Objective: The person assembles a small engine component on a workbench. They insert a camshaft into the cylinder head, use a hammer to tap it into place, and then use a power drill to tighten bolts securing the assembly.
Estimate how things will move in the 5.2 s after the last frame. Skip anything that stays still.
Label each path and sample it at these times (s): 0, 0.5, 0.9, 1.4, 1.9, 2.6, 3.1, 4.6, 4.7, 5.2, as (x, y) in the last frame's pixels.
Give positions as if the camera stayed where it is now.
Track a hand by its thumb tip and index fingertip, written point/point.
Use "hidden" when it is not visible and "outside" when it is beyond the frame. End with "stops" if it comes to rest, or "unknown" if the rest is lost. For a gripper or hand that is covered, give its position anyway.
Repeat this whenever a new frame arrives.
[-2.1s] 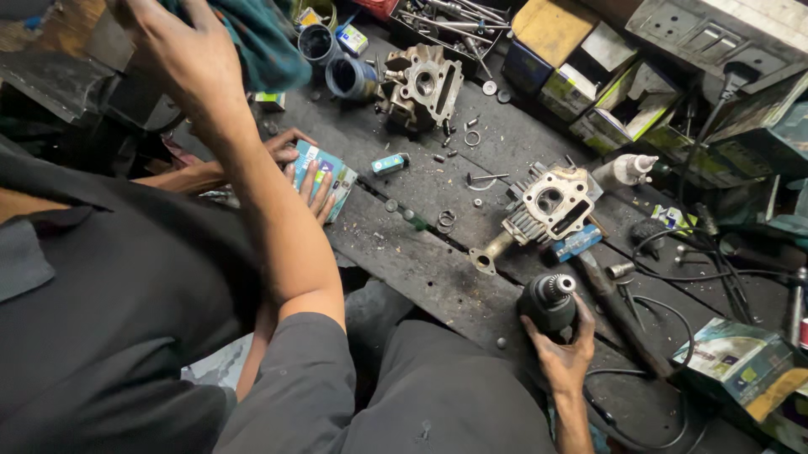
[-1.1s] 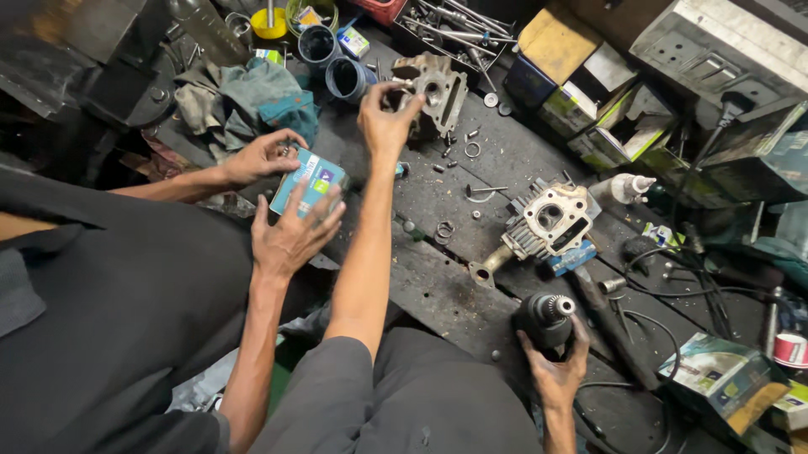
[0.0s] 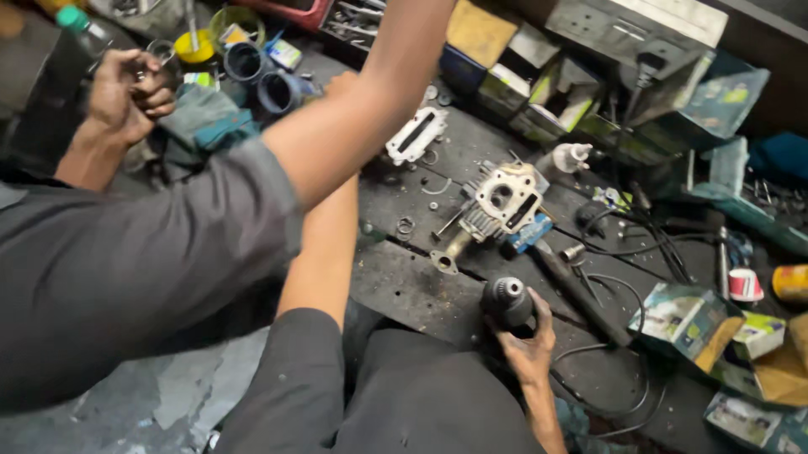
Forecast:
dark grey power drill: (508, 305) (510, 303) (521, 295) (519, 295) (507, 304) (508, 304) stops
metal cutter bit: (405, 136) (463, 183) (513, 241) (503, 244) (504, 269) (508, 260) (507, 261) (495, 264) (495, 262) (503, 259)
left hand: (383, 87)/(364, 86) (476, 203)/(473, 184) (526, 256)/(533, 252) (517, 268)/(520, 259) (510, 284)/(517, 279) (515, 275)/(521, 273) (516, 275)/(523, 267) (514, 275)/(509, 262) (511, 274)/(511, 263) (515, 270)/(516, 261)
right hand: (496, 319)/(531, 290) (493, 319)/(531, 286) (498, 320)/(534, 280) (504, 330)/(525, 285) (498, 334)/(506, 299) (500, 330)/(509, 300) stops

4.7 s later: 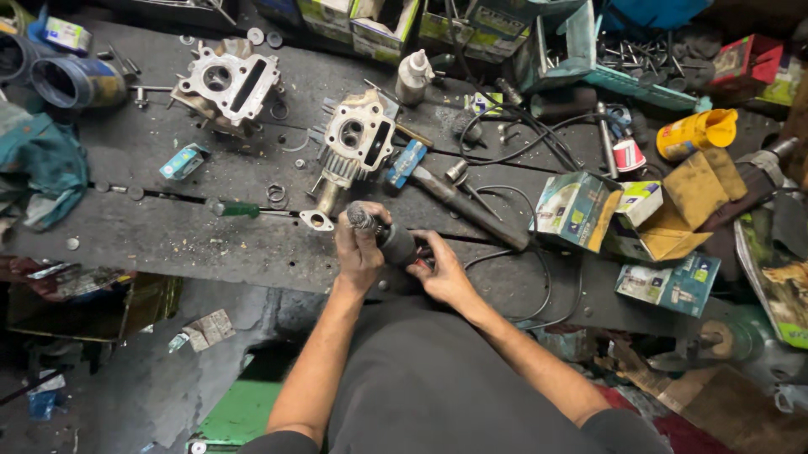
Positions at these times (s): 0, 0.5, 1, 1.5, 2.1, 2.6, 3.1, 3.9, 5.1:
dark grey power drill: (395, 243) (397, 244) (398, 245) (404, 243) (394, 249) (397, 249) (400, 252) (407, 250) (374, 260)
metal cutter bit: (357, 216) (361, 211) (365, 210) (354, 214) (350, 221) (367, 221) (376, 212) (419, 225) (313, 242)
left hand: (368, 227)/(373, 212) (368, 223)/(375, 209) (369, 220)/(376, 208) (403, 220)/(392, 218) (398, 218)/(389, 226) (400, 221)/(393, 229) (403, 224)/(394, 230) (401, 236)/(391, 224) (361, 233)/(355, 243)
right hand: (408, 269)/(411, 234) (412, 267)/(414, 234) (411, 266)/(416, 234) (414, 265)/(418, 232) (411, 267)/(412, 232) (412, 268)/(414, 235) (415, 265)/(417, 237) (426, 277)/(430, 245) (410, 277)/(423, 249)

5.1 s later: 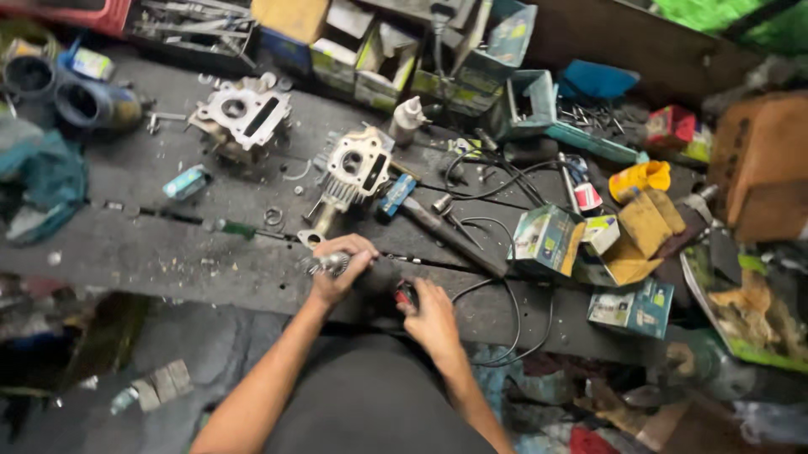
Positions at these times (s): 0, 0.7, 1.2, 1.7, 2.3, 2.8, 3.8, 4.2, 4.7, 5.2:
dark grey power drill: (372, 284) (293, 298) (244, 290) (233, 288) (231, 267) (227, 267) (247, 270) (247, 272) (238, 277) (232, 280)
metal cutter bit: (316, 265) (246, 309) (181, 289) (195, 277) (227, 229) (210, 232) (231, 218) (230, 222) (217, 236) (193, 254)
T-shaped chuck key: (162, 119) (162, 119) (162, 119) (162, 119) (162, 119) (159, 215) (279, 206) (280, 248) (274, 246) (255, 264)
left hand: (367, 253)/(360, 263) (279, 273)/(273, 279) (213, 261)/(209, 276) (225, 257)/(219, 265) (139, 155)/(125, 158) (141, 186)/(150, 185) (212, 233)/(233, 219) (238, 256)/(227, 231) (222, 263)/(225, 235) (245, 271)/(215, 230)
right hand: (402, 305)/(414, 279) (324, 304)/(329, 276) (285, 309)/(287, 287) (252, 313)/(256, 264) (217, 288)/(228, 247) (212, 286)/(223, 240) (260, 203)/(264, 199) (256, 243)/(258, 237) (250, 251)/(254, 250) (242, 189)/(239, 180)

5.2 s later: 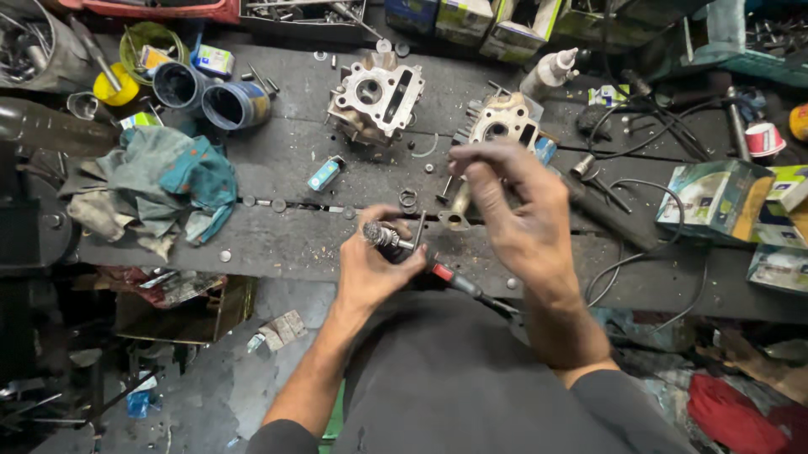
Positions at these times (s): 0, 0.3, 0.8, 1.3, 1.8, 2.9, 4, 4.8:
dark grey power drill: (414, 259) (421, 258) (405, 262) (414, 239) (411, 239) (424, 235) hidden (428, 233)
blue-headed hammer: (581, 195) (581, 195) (581, 195) (581, 195) (581, 195) (581, 195) (581, 195) (559, 188)
metal cutter bit: (374, 232) (381, 231) (364, 245) (379, 213) (359, 211) (380, 185) (353, 202) (379, 202)
T-shaped chuck key: (417, 236) (416, 249) (404, 261) (421, 237) (396, 237) (406, 224) (370, 240) (426, 238)
left hand: (424, 248)/(393, 207) (429, 247)/(382, 193) (411, 267)/(381, 221) (421, 245)/(408, 198) (392, 223)/(390, 204) (397, 205)/(403, 186) (385, 220)/(395, 193) (401, 227)/(405, 202)
right hand: (474, 174)/(462, 162) (380, 174)/(376, 171) (385, 197)/(381, 193) (436, 198)/(419, 182) (400, 196)/(402, 159) (415, 139)/(388, 143) (391, 189)/(389, 164) (533, 192)/(555, 177)

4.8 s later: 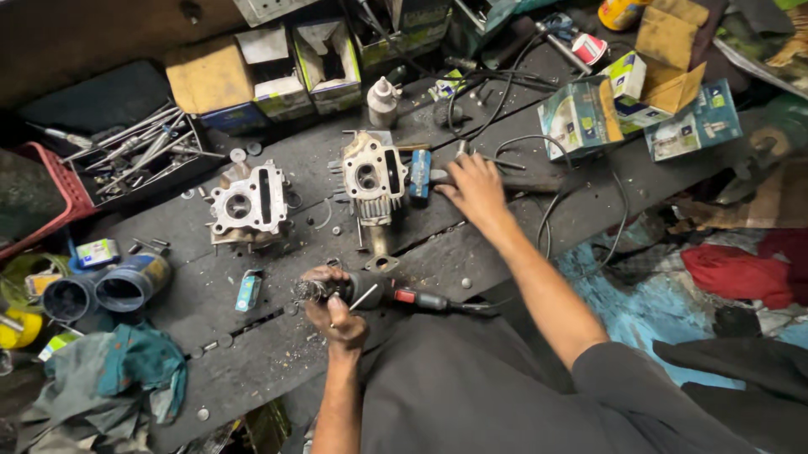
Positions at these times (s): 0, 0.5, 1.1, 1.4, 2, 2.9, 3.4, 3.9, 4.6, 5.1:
blue-headed hammer: (457, 178) (553, 227) (490, 229) (446, 270) (444, 274) (428, 263) (448, 240) (451, 261) (482, 232) (473, 241)
metal cutter bit: (304, 291) (324, 273) (325, 277) (304, 281) (318, 270) (328, 242) (332, 251) (316, 269) (320, 271) (314, 265)
T-shaped chuck key: (360, 300) (381, 278) (382, 276) (371, 281) (351, 287) (377, 266) (384, 269) (377, 272) (376, 280) (345, 286)
left hand: (337, 300)/(328, 276) (346, 281)/(335, 261) (336, 289)/(330, 265) (329, 289)/(326, 268) (330, 282)/(326, 258) (327, 280)/(335, 243) (346, 273)/(336, 248) (334, 281)/(323, 257) (333, 287)/(321, 264) (327, 279)/(315, 255)
right hand: (440, 192)/(449, 169) (526, 229)/(511, 208) (444, 270)/(427, 259) (433, 283)/(435, 276) (424, 293)/(407, 274) (377, 288)/(379, 269) (415, 262)/(411, 236) (416, 273)/(424, 276) (443, 266)/(431, 264) (443, 266)/(437, 249)

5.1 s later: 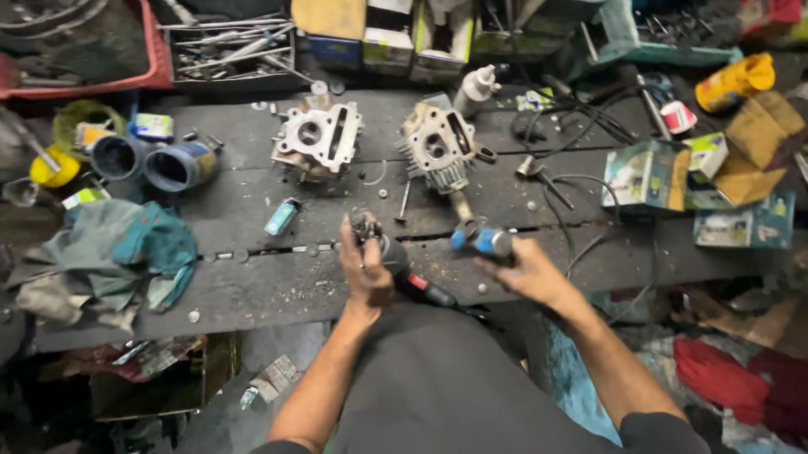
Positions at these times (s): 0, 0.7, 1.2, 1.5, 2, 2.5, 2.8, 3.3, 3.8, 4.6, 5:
dark grey power drill: (391, 260) (390, 260) (389, 259) (392, 259) (399, 249) (433, 272) (542, 293) (652, 290) (642, 249) (546, 296) (542, 303)
finned cylinder head with intake pipe: (439, 146) (439, 146) (439, 146) (439, 146) (439, 146) (439, 146) (439, 146) (439, 146) (469, 188) (412, 294) (395, 295)
blue-headed hammer: (502, 261) (542, 211) (546, 205) stops
metal cutter bit: (361, 223) (342, 224) (343, 227) (344, 217) (363, 142) (376, 176) (482, 184) (626, 172) (600, 139) (427, 281) (430, 284)
T-shaped chuck key: (367, 259) (361, 270) (370, 262) (540, 191) (560, 186) stops
left hand: (370, 240)/(364, 215) (357, 245)/(361, 222) (363, 266)/(360, 221) (381, 244)/(380, 224) (390, 185)/(379, 189) (386, 210)/(428, 214) (508, 251)/(544, 240) (462, 217)/(429, 206) (455, 237)/(444, 213) (338, 258)/(337, 248) (327, 248)/(343, 251)
right hand: (477, 269)/(476, 253) (523, 191)/(529, 179) (416, 270)/(393, 258) (537, 183)/(547, 166) (435, 304)/(434, 242) (458, 349)/(467, 276) (528, 348)/(539, 302) (647, 351)/(623, 336) (646, 311)/(618, 302) (593, 334)/(561, 275) (600, 340)/(553, 277)

